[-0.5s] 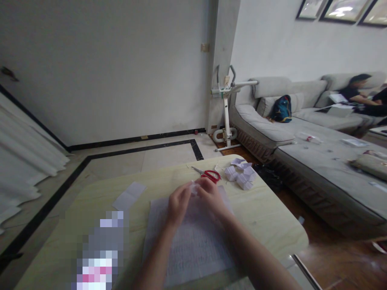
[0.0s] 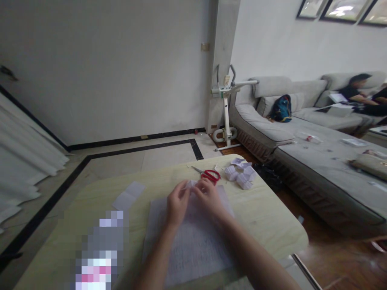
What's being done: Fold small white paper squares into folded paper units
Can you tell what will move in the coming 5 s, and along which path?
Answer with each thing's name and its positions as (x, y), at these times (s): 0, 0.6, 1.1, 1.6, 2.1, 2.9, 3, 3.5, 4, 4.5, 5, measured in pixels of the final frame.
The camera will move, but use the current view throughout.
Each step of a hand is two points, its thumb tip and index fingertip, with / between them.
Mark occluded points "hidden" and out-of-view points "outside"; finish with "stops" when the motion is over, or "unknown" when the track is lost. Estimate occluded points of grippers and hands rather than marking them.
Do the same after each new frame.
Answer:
left hand: (190, 188)/(188, 181) (191, 189)/(191, 183) (191, 190)/(190, 183) (191, 190)/(192, 184) (192, 188)/(191, 184) (191, 187)/(192, 189) (191, 186)/(191, 187) stops

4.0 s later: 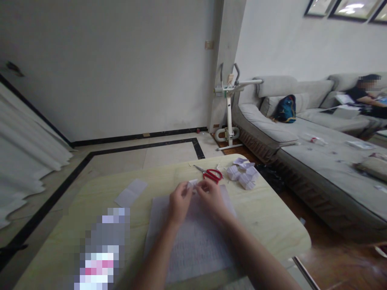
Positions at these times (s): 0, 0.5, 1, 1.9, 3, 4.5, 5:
left hand: (193, 187)/(193, 183) (193, 188)/(193, 183) (191, 188)/(192, 185) (198, 189)/(198, 184) (201, 192)/(201, 195) (197, 188)/(197, 194) (190, 184)/(192, 187)

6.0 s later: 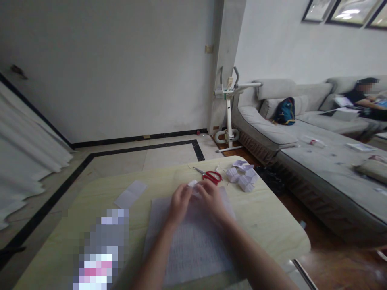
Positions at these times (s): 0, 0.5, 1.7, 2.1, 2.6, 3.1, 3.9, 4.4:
left hand: (192, 187)/(194, 187) (194, 188)/(194, 187) (189, 187)/(190, 189) (190, 188)/(190, 189) (190, 187)/(188, 183) (192, 188)/(188, 183) (192, 189)/(189, 186) (192, 189)/(190, 187)

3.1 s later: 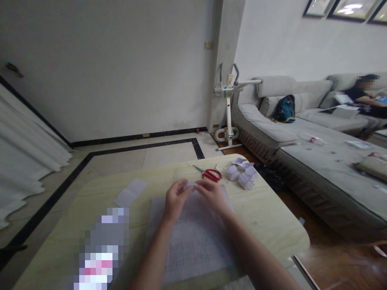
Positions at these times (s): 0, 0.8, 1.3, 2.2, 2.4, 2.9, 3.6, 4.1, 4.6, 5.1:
left hand: (192, 186)/(188, 181) (192, 187)/(189, 185) (192, 187)/(190, 185) (190, 186)/(189, 186) (188, 185)/(188, 186) (195, 189)/(193, 183) (193, 187)/(194, 188) (186, 185)/(188, 192) stops
right hand: (196, 186)/(194, 186) (197, 186)/(194, 185) (195, 186)/(194, 187) (195, 186)/(195, 189) (195, 187)/(194, 190) (199, 183)/(198, 189) (198, 183)/(197, 188) (195, 188)/(193, 186) (194, 195)/(190, 188) (192, 194)/(188, 188)

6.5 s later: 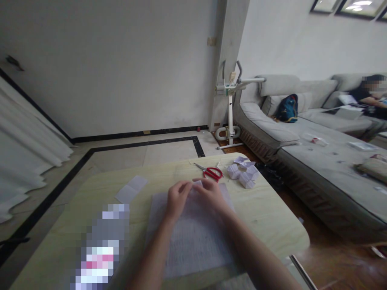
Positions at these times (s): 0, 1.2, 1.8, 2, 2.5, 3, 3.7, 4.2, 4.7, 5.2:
left hand: (191, 184)/(193, 185) (193, 185)/(193, 187) (193, 185)/(194, 187) (194, 185)/(195, 188) (192, 184)/(193, 187) (195, 186)/(195, 185) (190, 184)/(192, 191) (191, 183)/(192, 191) (188, 181)/(189, 182) (188, 181)/(187, 175)
right hand: (195, 185)/(193, 182) (196, 185)/(195, 190) (198, 182)/(196, 187) (198, 183)/(196, 187) (197, 182)/(197, 187) (199, 181)/(200, 186) (196, 184)/(197, 190) (196, 185)/(196, 191) (195, 185)/(194, 189) (193, 179)/(196, 185)

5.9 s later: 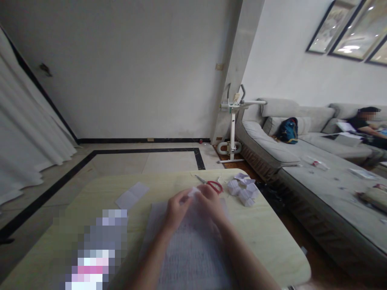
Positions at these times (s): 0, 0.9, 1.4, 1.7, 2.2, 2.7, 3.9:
small white folded paper: (193, 193) (191, 194) (196, 198) (195, 196) (191, 196) stops
right hand: (197, 193)/(197, 190) (194, 197)/(193, 193) (197, 195)/(194, 197) (197, 195)/(196, 198) (196, 195)/(193, 196) (198, 196)/(196, 199) (196, 194)/(193, 196)

